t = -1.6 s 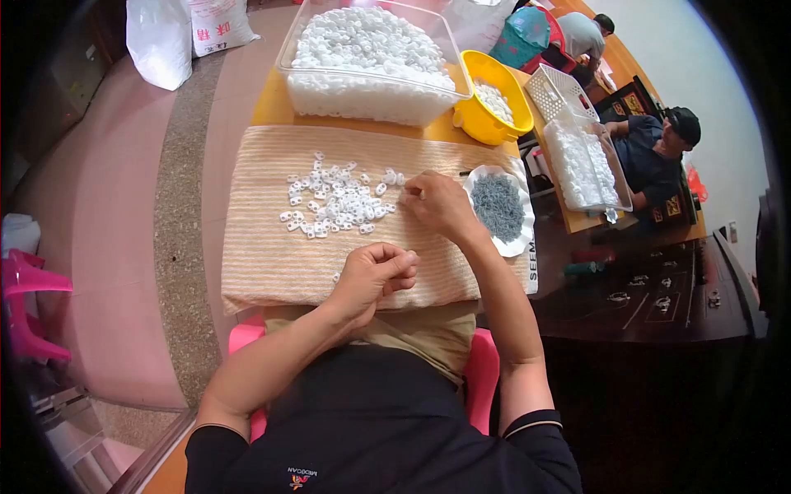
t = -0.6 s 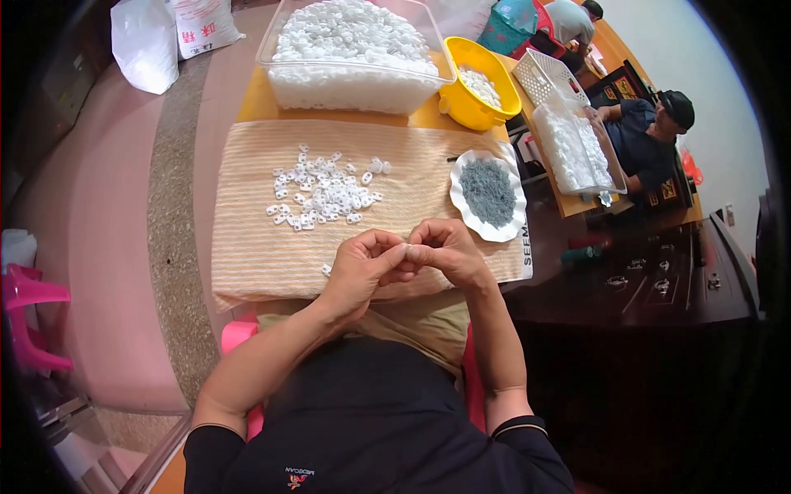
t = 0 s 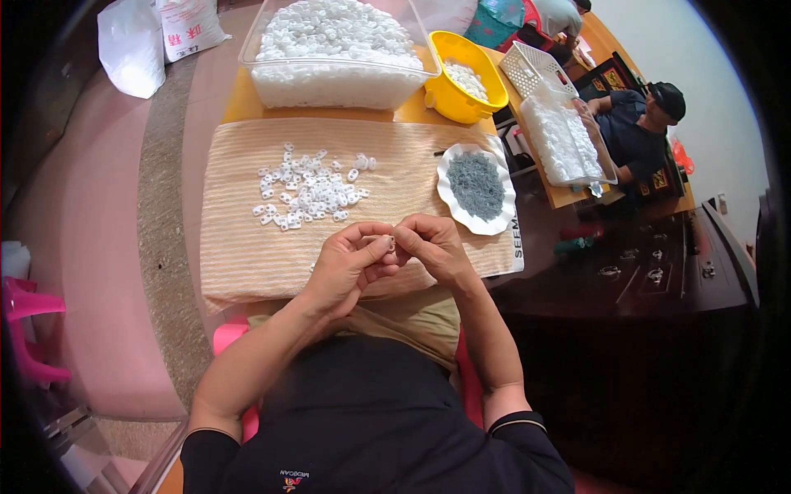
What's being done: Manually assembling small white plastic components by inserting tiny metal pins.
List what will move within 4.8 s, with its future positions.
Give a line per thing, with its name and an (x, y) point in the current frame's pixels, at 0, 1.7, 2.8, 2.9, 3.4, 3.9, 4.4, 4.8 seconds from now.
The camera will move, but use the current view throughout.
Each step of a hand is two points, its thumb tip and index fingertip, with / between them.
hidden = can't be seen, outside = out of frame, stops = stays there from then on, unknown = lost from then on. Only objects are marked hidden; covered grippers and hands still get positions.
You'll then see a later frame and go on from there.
small white plastic base piece: (391, 245) (392, 248) (393, 250) (394, 250) (394, 252) (395, 254) (406, 262) (404, 268)
tiny metal pin: hidden hidden hidden hidden hidden (468, 208) (415, 248) (415, 250)
right hand: (398, 235)/(396, 243) (453, 220)/(463, 206) (451, 219)/(458, 209) (452, 220)/(457, 210) (457, 217)/(457, 213) (469, 214)/(471, 208) (418, 267)/(423, 256) (416, 271)/(420, 260)

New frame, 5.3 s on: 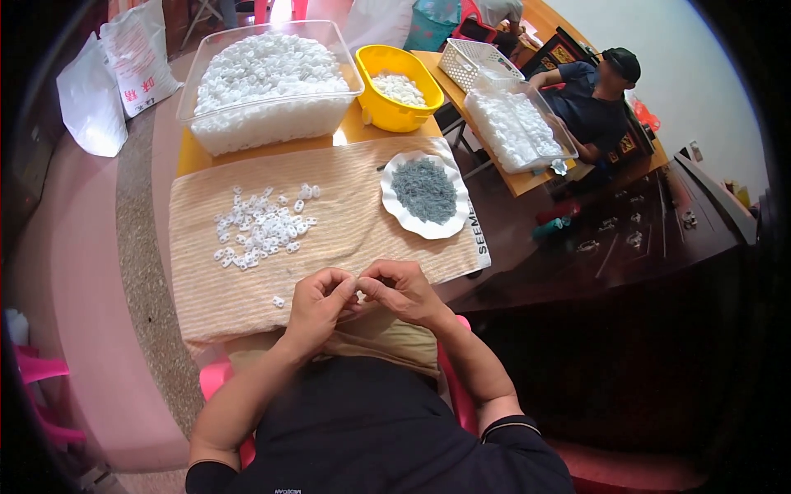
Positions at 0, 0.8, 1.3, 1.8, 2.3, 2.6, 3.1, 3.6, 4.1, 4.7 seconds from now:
small white plastic base piece: (360, 295) (357, 293) (355, 291) (357, 284) (355, 276) stops
left hand: (354, 279)/(358, 285) (350, 275)/(353, 280) (349, 276)/(354, 281) (349, 275)/(355, 282) (347, 278)/(350, 272) stops
right hand: (363, 284)/(364, 285) (404, 237)/(405, 235) (364, 283)/(357, 272) (364, 281)/(359, 274) (366, 274)/(362, 272) (362, 277)/(359, 277) stops

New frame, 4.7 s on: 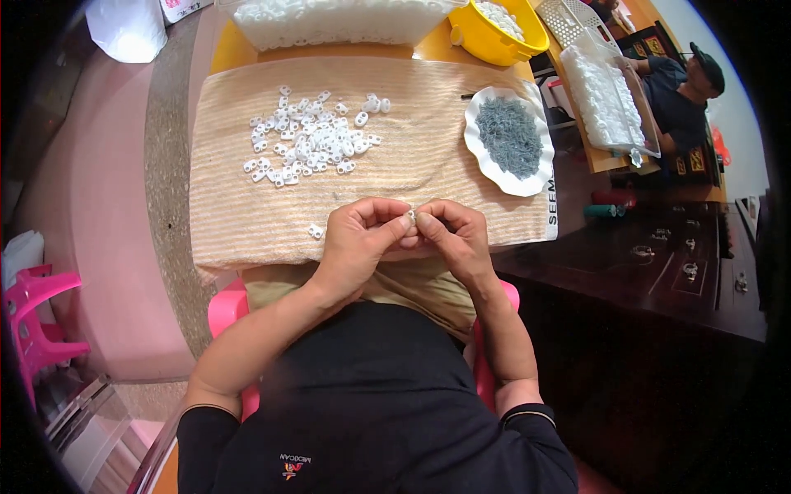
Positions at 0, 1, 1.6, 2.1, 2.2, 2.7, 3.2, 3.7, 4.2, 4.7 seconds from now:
small white plastic base piece: (412, 217) (402, 203) (394, 194) stops
white plastic cover with two holes: (386, 105) (386, 105) (383, 104) (397, 123) (398, 124) (417, 133) (416, 170) (425, 163) (425, 166) (421, 177)
left hand: (407, 218)/(409, 211) (397, 205)/(400, 199) (388, 198)/(387, 189) unknown
right hand: (422, 216)/(413, 221) (438, 191)/(432, 180) (396, 111)/(390, 99) (403, 128)/(402, 122) (406, 129)/(403, 124) (418, 146)/(415, 128) (417, 183)/(412, 159) (427, 174)/(418, 160) (429, 173)/(421, 155) (423, 189)/(417, 165)

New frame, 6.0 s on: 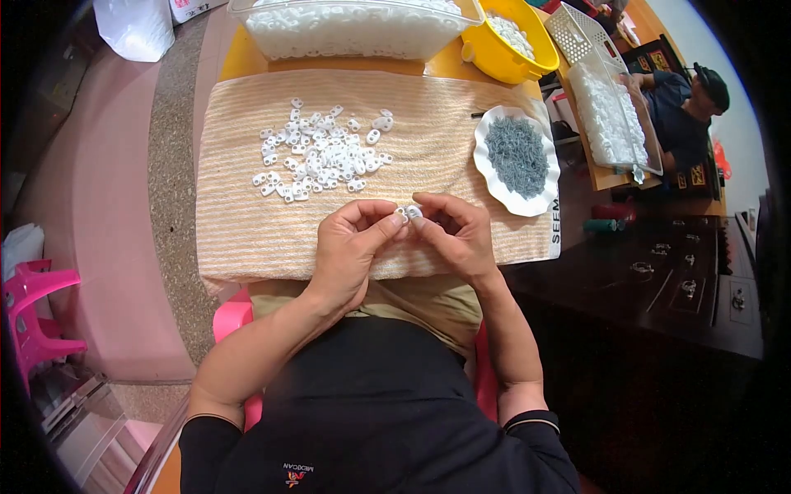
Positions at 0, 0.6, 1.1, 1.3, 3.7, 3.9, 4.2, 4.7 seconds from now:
small white plastic base piece: (400, 214) (402, 213) (402, 213) (403, 215) (405, 223) (406, 222) (407, 221) (419, 225)

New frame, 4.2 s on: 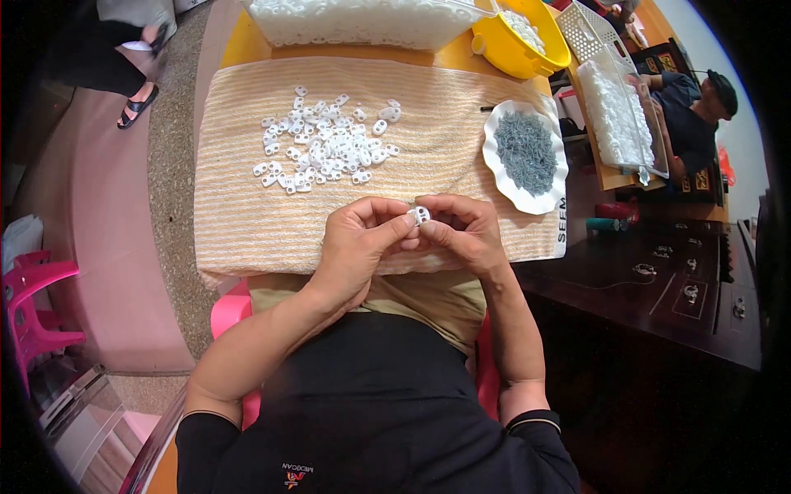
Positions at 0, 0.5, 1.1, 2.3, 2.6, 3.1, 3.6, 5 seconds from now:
small white plastic base piece: (413, 216) (425, 221) (424, 228) (421, 223) (424, 219) (428, 217) (456, 218) (552, 161)
white plastic cover with two holes: (421, 215) (431, 217) (429, 226) (423, 222) (426, 218) (430, 216) (456, 218) (552, 161)
left hand: (409, 218)/(410, 212) (418, 221)/(421, 218) (418, 228)/(415, 225) (416, 221)/(410, 227) (415, 218)/(416, 222) (415, 216)/(420, 219) (416, 218)/(420, 216) (420, 226)/(423, 226)
right hand: (425, 226)/(417, 203) (433, 229)/(424, 205) (433, 234)/(419, 211) (424, 231)/(412, 210) (426, 226)/(419, 209) (428, 222)/(427, 211) (459, 220)/(454, 202) (549, 167)/(551, 147)

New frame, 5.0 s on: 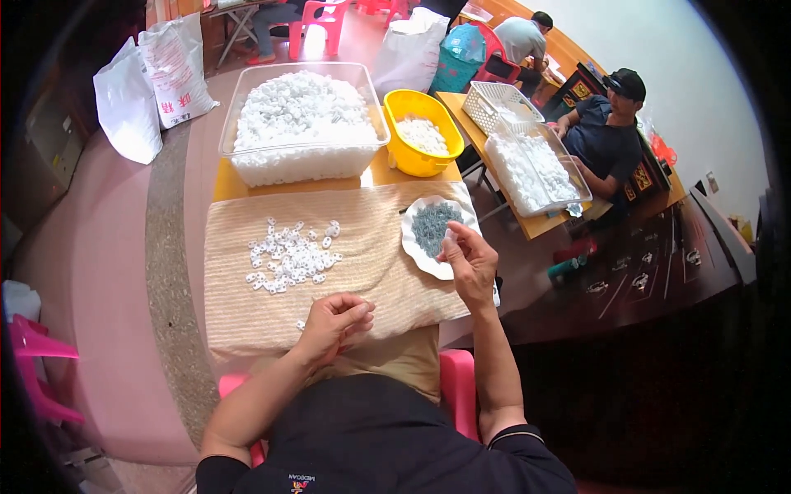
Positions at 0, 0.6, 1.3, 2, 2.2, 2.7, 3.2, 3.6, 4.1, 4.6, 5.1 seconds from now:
small white plastic base piece: hidden hidden hidden hidden hidden (347, 278) (356, 291) (360, 289) (359, 296) (363, 300) (365, 304)
left hand: (363, 306)/(367, 306) (364, 308)/(368, 308) (370, 308)/(372, 308) (369, 304)/(372, 304) (367, 298)/(370, 299) (341, 280)/(347, 276) (348, 286)/(353, 285) (351, 289)/(356, 287) (350, 290)/(353, 288) (357, 296)/(357, 294) (358, 298)/(358, 299)
right hand: (446, 240)/(446, 224) (453, 131)/(459, 120) (351, 233)/(345, 223) (322, 236)/(319, 230) (324, 237)/(321, 231) (353, 275)/(352, 271) (358, 292)/(354, 283) (364, 293)/(363, 287) (362, 298)/(359, 290) (363, 307)/(359, 298) (362, 312)/(366, 303)

